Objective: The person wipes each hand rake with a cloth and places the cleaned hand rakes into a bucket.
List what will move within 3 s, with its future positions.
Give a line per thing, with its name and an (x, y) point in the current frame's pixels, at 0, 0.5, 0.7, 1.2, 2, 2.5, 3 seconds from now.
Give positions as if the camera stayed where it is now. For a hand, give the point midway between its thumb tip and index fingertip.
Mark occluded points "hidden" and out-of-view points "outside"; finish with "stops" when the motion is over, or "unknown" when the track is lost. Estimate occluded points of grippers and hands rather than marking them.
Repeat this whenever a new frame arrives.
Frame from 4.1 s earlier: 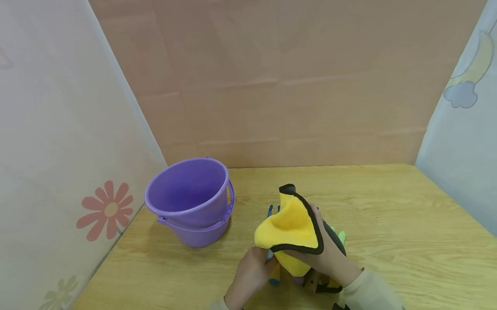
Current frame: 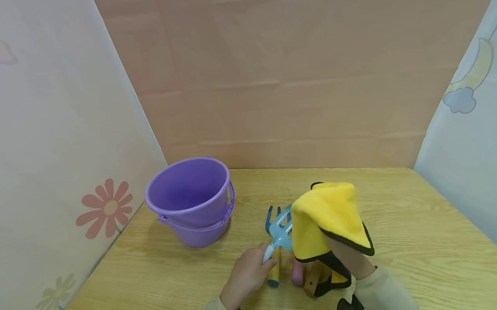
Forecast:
light blue hand rake: (277, 242) (269, 255) (270, 256) (271, 253) (278, 251) (281, 246) (279, 245)
yellow and black cloth: (326, 224) (304, 236) (297, 239) (297, 237) (304, 235) (312, 235) (314, 232)

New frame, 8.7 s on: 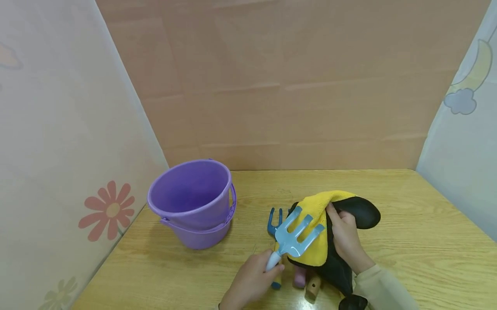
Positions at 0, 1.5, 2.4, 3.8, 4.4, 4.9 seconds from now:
yellow and black cloth: (322, 237) (308, 259) (311, 259) (320, 246) (324, 244) hidden
right hand: (330, 204) (297, 231) (303, 232) (318, 216) (326, 212) unknown

